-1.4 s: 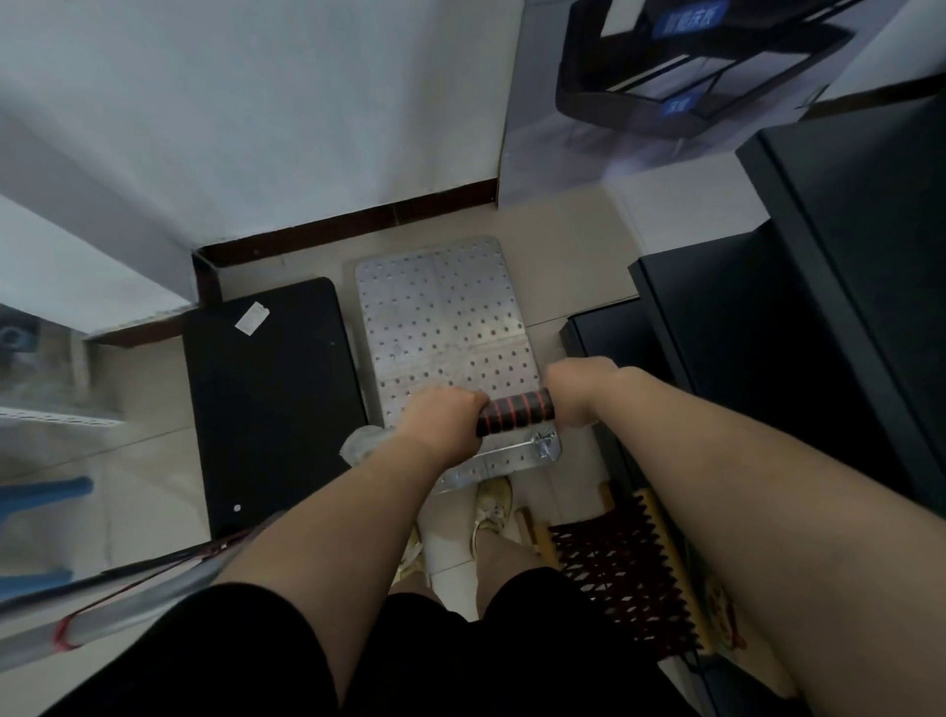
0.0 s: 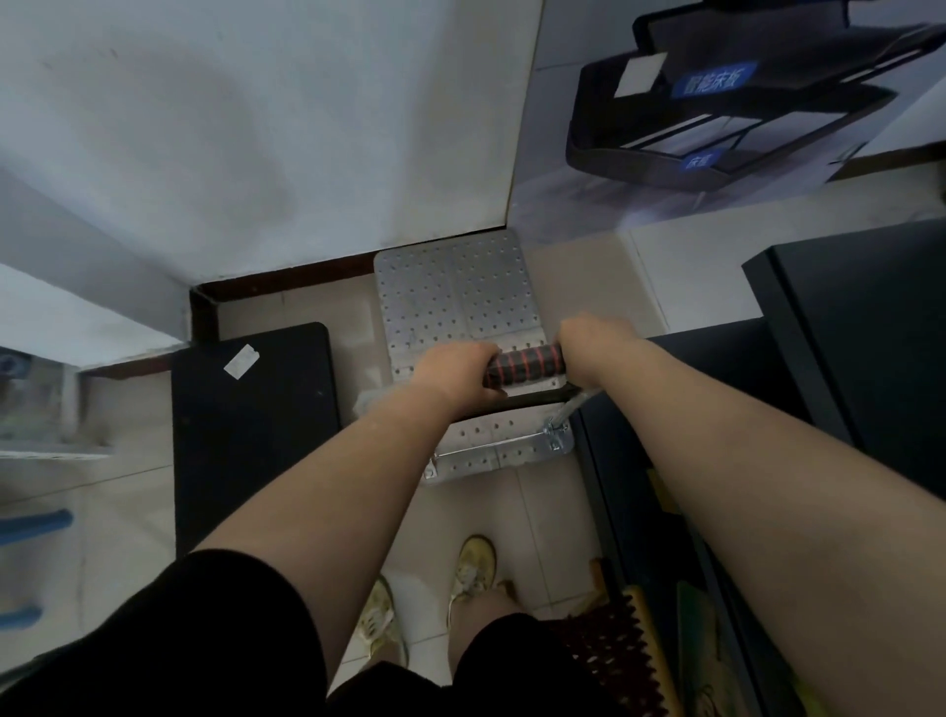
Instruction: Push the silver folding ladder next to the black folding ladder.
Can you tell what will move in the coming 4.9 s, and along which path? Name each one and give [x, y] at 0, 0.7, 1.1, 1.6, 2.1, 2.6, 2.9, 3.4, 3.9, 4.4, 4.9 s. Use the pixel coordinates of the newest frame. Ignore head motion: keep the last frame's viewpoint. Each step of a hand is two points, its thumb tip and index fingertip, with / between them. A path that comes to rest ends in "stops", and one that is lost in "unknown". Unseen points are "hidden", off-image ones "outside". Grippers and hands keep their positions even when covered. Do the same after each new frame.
silver folding platform cart: [466, 340] [467, 371] [453, 367] [453, 367] [453, 367] [453, 367] [453, 367] [453, 367] [453, 367] [453, 367] [458, 359]
black folding platform cart: [259, 444] [259, 444] [259, 444] outside outside outside [33, 688] [98, 563] [88, 493] [136, 470] [169, 435]
left hand: [505, 385]/[493, 367] [309, 488]/[300, 416] outside outside outside outside outside/[5, 714] [10, 647]/[54, 598] outside/[38, 522] [134, 531]/[148, 456] [199, 501]/[226, 475]
right hand: [578, 363]/[568, 359] [434, 434]/[422, 377] [111, 633]/[101, 534] outside outside outside outside/[179, 686] [194, 594]/[221, 555] [174, 521]/[207, 488] [266, 483]/[273, 430] [389, 404]/[390, 387]

